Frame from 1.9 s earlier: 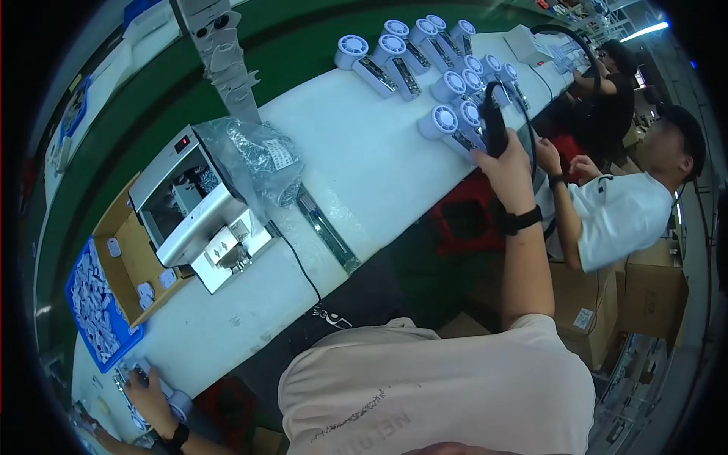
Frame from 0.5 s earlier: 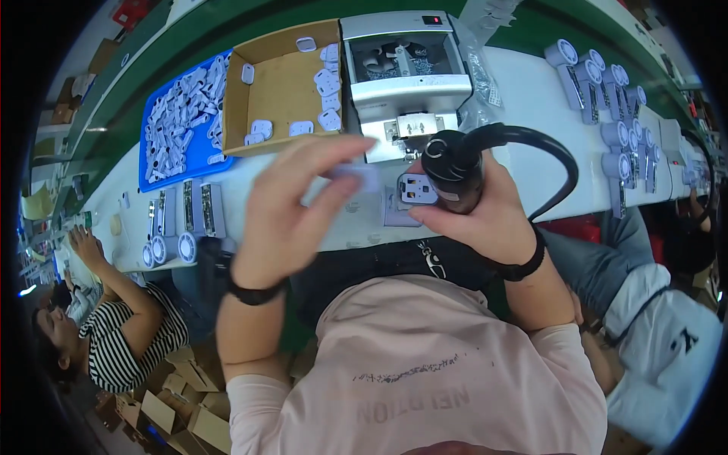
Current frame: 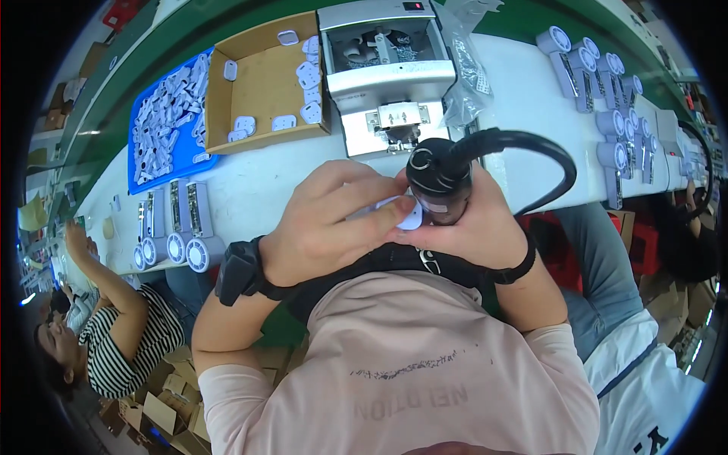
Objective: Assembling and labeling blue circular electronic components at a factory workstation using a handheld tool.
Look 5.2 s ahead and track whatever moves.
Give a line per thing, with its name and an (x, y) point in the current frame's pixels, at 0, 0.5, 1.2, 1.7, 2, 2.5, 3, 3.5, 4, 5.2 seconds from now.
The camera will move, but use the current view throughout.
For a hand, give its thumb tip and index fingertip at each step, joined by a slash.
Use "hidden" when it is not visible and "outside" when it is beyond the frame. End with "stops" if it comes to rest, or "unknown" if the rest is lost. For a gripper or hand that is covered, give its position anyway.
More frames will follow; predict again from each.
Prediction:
black corded electric screwdriver: (439, 180) (509, 152) (474, 106) (483, 243) (469, 282) (504, 68) (608, 229) (489, 297) (502, 247) (610, 179)
lavender handheld fan body: (392, 214) (373, 218) (351, 219) (357, 219) (369, 217) (382, 224) (379, 222) (384, 220) (385, 209) (190, 195)
small lavender end cap: (402, 212) (382, 215) (370, 205) (377, 206) (382, 207) (395, 218) (396, 214) (397, 212) (395, 201) (202, 155)
left hand: (398, 228)/(410, 202) (391, 242)/(400, 212) (395, 217)/(384, 184) (398, 213)/(390, 183) (411, 212)/(402, 184) (417, 242)/(399, 199) (413, 231)/(402, 194) (414, 227)/(406, 189) (414, 218)/(412, 193) (202, 175)/(189, 150)
right hand: (405, 233)/(412, 171) (455, 215)/(456, 151) (406, 131)/(423, 78) (426, 262)/outside (398, 304)/(486, 124) (423, 82)/(454, 31) (633, 213)/(660, 104) (461, 326)/(498, 98) (489, 293)/(524, 67) (585, 180)/(596, 177)

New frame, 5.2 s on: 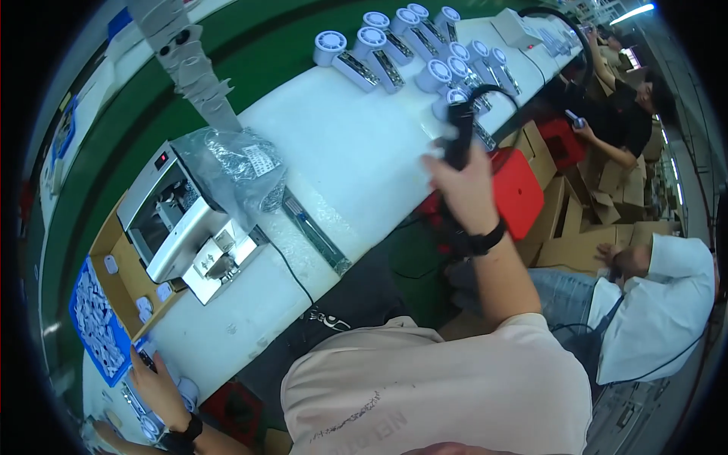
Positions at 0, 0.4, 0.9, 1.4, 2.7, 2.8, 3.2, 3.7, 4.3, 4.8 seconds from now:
black corded electric screwdriver: (458, 134) (519, 142) (502, 106) (285, 248) (182, 256) (184, 243) (186, 441) (180, 452) (187, 273) (198, 266)
lavender handheld fan body: (154, 381) (169, 383) (166, 409) stops
lavender handheld fan body: (464, 118) (477, 120) (448, 133) (270, 303) (243, 354) (241, 356) (247, 355) (251, 350) (249, 352) (244, 353)
small lavender end cap: (142, 345) (148, 356) hidden hidden (143, 378) stops
small lavender end cap: (148, 320) (148, 320) (153, 312) hidden (259, 336) (254, 338) (253, 336) (257, 333) (257, 340) (251, 339)
left hand: (153, 358)/(132, 345) (164, 359)/(139, 351) (144, 305)/(143, 294) (173, 301)/(168, 292) (272, 348)/(254, 343) (269, 349)/(247, 345) (266, 344)/(235, 332) (271, 340)/(242, 331) (271, 348)/(243, 346) (269, 348)/(238, 347)
right hand: (431, 157)/(444, 143) (497, 147)/(505, 137) (475, 123)/(487, 92) (290, 300)/(266, 252) (177, 288)/(153, 265) (179, 281)/(156, 258) outside/(108, 413) (203, 454)/(144, 423) (181, 289)/(157, 270) (183, 286)/(158, 259)

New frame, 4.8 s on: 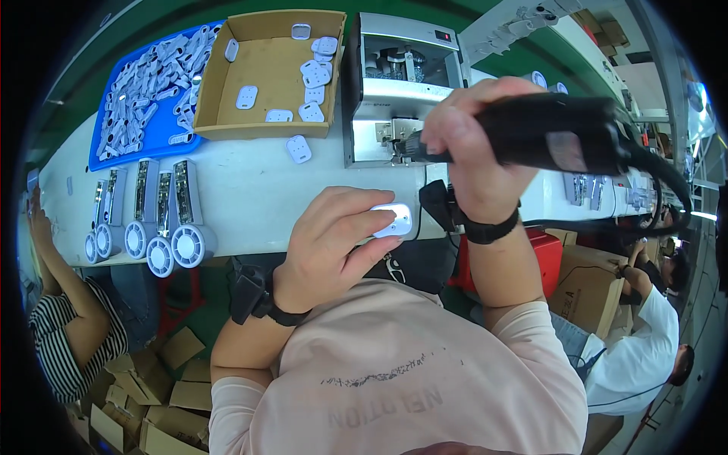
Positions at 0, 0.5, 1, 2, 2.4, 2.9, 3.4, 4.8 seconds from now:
black corded electric screwdriver: (529, 134) (607, 230) (559, 259) (592, 211) (573, 210) (590, 212) (586, 194) (455, 185)
lavender handheld fan body: (375, 227) (379, 233) (383, 217) (189, 218) (200, 201) (222, 199) stops
lavender handheld fan body: (572, 167) (572, 167) (572, 167) (572, 167) (572, 167) (572, 167) (570, 173) (392, 205)
small lavender end cap: (391, 220) (402, 221) (399, 206) (191, 166) (202, 155) (219, 142) stops
small lavender end cap: (299, 149) (299, 149) (299, 149) (299, 149) (299, 149) (299, 149) (299, 149) (416, 195)
left hand: (395, 241)/(390, 216) (401, 239)/(406, 204) (404, 226)/(408, 204) (198, 180)/(188, 143) (256, 177)/(253, 177) (290, 135)/(290, 125) (376, 52)/(376, 42) (395, 214)/(413, 185)
right hand: (439, 120)/(472, 85) (630, 242)/(651, 181) (531, 292)/(587, 203) (572, 199)/(577, 194) (558, 201)/(561, 188) (575, 198)/(583, 197) (572, 198)/(585, 197) (423, 221)/(432, 174)

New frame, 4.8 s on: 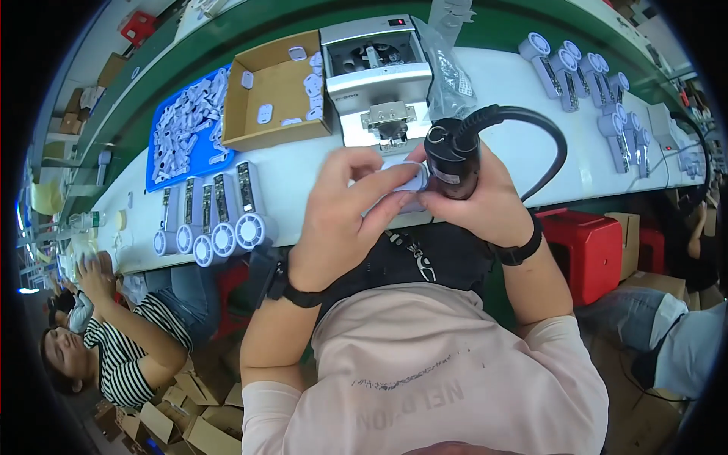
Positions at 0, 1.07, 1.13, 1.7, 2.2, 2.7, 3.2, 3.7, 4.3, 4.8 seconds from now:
black corded electric screwdriver: (452, 159) (454, 57) (436, 60) (349, 63) (397, 110) (439, 60) (378, 77) (399, 112) (595, 146) (647, 187)
lavender handheld fan body: (400, 193) (355, 191) (355, 191) (361, 195) (383, 206) (364, 202) (376, 190) (385, 188) (259, 193) (254, 196)
lavender handheld fan body: (614, 139) (614, 139) (614, 139) (614, 139) (614, 139) (614, 139) (614, 139) (614, 139) (614, 139) (627, 160)
small lavender end cap: (406, 175) (366, 181) (366, 181) (377, 180) (396, 196) (378, 191) (386, 176) (395, 172) (263, 161) (245, 150)
left hand: (391, 197)/(400, 166) (372, 201)/(366, 171) (374, 200)/(366, 170) (381, 194)/(369, 157) (398, 210)/(389, 178) (387, 209)/(367, 172) (390, 196)/(380, 166) (399, 191)/(396, 166) (275, 182)/(262, 147) (266, 145)/(246, 130)
right hand: (426, 202)/(425, 154) (379, 100)/(384, 66) (382, 104)/(386, 68) (329, 75)/outside (392, 159)/(409, 31) (380, 99)/(384, 61) (391, 122)/outside (415, 122)/(392, 36) (569, 147)/(578, 137) (630, 185)/(639, 180)

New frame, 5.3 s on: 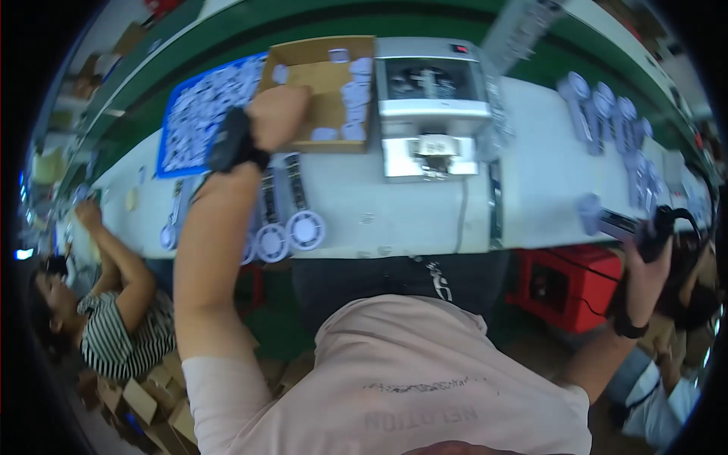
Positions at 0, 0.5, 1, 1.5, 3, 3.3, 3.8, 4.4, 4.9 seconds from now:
black corded electric screwdriver: (656, 233) (479, 204) (493, 207) (557, 156) (537, 250) (510, 107) (547, 243) (524, 246) (503, 252)
lavender handheld fan body: (606, 220) (431, 219) (434, 232) (392, 232) (401, 247) (394, 245) (394, 242) (395, 237) (419, 232)
small lavender end cap: (355, 149) (440, 216) (449, 230) (410, 229) (432, 246) (424, 238) (429, 229) (428, 222) (455, 213)
left hand: (298, 106)/(301, 102) (424, 225)/(431, 197) (443, 248)/(462, 220) (415, 247)/(419, 220) (435, 262)/(428, 226) (431, 261)/(419, 220) (432, 249)/(424, 211) (433, 242)/(426, 208) (450, 239)/(452, 205)
right hand: (630, 235)/(645, 219) (454, 245)/(461, 195) (471, 244)/(475, 201) (465, 153)/(494, 115) (503, 279)/(572, 185) (442, 125)/(461, 86) (565, 253)/(572, 155) (513, 251)/(532, 138) (502, 266)/(543, 182)

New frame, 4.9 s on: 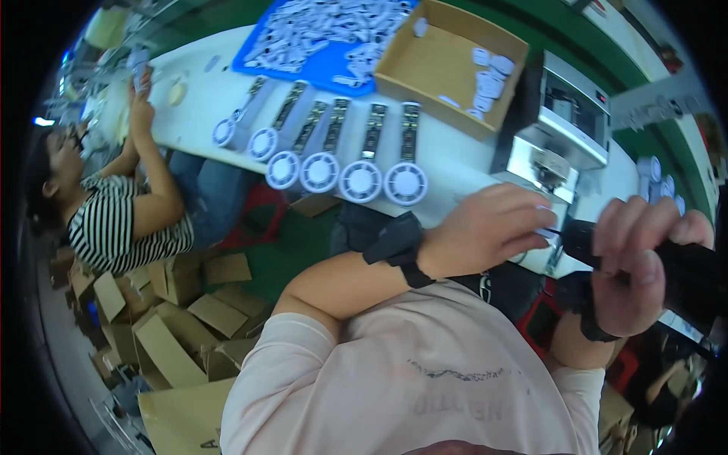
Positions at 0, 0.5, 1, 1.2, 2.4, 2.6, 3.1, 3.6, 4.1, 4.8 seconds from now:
black corded electric screwdriver: (648, 259) (665, 285) (672, 301) (670, 328) (663, 308) (628, 268) (571, 213) (565, 209) (565, 225) (636, 174)
lavender handheld fan body: (532, 225) (295, 69) (216, 120) (224, 119) hidden hidden (253, 119) stops
lavender handheld fan body: (670, 257) (670, 257) (670, 257) (670, 257) (616, 268) (565, 246) (530, 219) (532, 225) (526, 230) (496, 225)
small lavender end cap: (546, 222) (303, 0) hidden hidden hidden hidden (276, 82) stops
small lavender end cap: (420, 26) (420, 26) (420, 26) (420, 26) (403, 12) (434, 41) (543, 219) (540, 220) (533, 229) (508, 227)
left hand: (537, 242)/(558, 214) (319, 81)/(290, 24) (220, 110)/(229, 85) (230, 109)/(241, 86) (410, 39)/(409, 35) (412, 54)/(412, 53) (521, 215)/(542, 208) (523, 247)/(541, 221) (516, 241)/(548, 225) (503, 247)/(523, 226)
right hand: (646, 268)/(681, 227) (682, 283)/(689, 265) (667, 283)/(677, 277) (672, 308)/(679, 306) (640, 292)/(659, 281) (584, 267)/(614, 235) (533, 239)/(557, 199) (532, 239)/(554, 195) (529, 248)/(551, 207) (582, 156)/(612, 138)

